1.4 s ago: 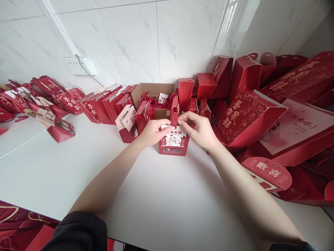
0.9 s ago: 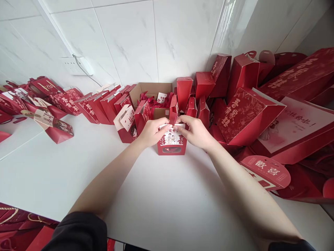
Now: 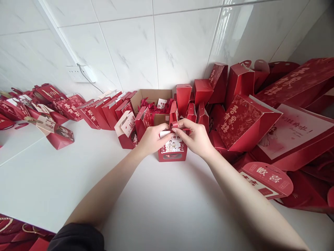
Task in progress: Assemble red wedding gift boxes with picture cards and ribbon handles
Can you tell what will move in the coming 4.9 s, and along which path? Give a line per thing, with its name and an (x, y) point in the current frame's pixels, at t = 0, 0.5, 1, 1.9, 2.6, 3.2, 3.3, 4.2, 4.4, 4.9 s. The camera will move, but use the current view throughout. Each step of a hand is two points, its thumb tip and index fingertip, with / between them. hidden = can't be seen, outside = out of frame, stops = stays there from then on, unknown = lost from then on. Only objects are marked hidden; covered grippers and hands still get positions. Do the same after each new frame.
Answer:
red window gift box with white picture card: (173, 148) (173, 147) (168, 145) (168, 140) (166, 143) (162, 148) (162, 145) (168, 138) (167, 138) (172, 138)
left hand: (173, 134)/(172, 135) (174, 135)/(173, 138) (165, 133)/(161, 124) (158, 144)/(163, 138) (152, 144)/(150, 129) (156, 147)/(147, 132) (156, 145)/(143, 129) (157, 140)/(156, 132) (155, 140)/(156, 132) (162, 142)/(165, 135)
right hand: (175, 129)/(173, 128) (173, 128)/(175, 128) (173, 148)/(175, 139) (176, 151)/(174, 140) (173, 154)/(172, 141) (169, 159)/(169, 141) (170, 155)/(170, 138) (180, 144)/(175, 142) (178, 143)/(174, 141) (186, 141)/(183, 138)

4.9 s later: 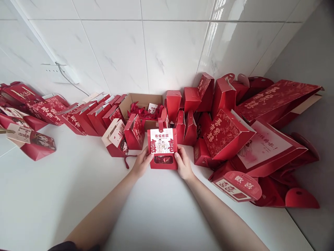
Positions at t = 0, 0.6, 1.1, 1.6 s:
left hand: (153, 153)/(156, 144) (154, 155)/(155, 141) (150, 153)/(156, 143) (146, 152)/(159, 154)
right hand: (176, 152)/(173, 147) (178, 151)/(170, 146) (178, 153)/(171, 148) (183, 155)/(171, 151)

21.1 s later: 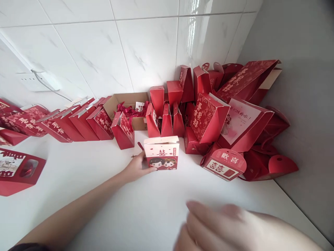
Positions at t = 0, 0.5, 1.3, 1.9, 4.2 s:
cream and red cartoon couple gift box: (162, 154) (168, 158) (157, 150) (157, 153) (135, 132)
dark red ribbon handle strip: (140, 146) (143, 148) (103, 143) stops
left hand: (155, 168)/(155, 153) (139, 155)/(141, 156) (102, 118)/(101, 120) (151, 143)/(167, 132) unknown

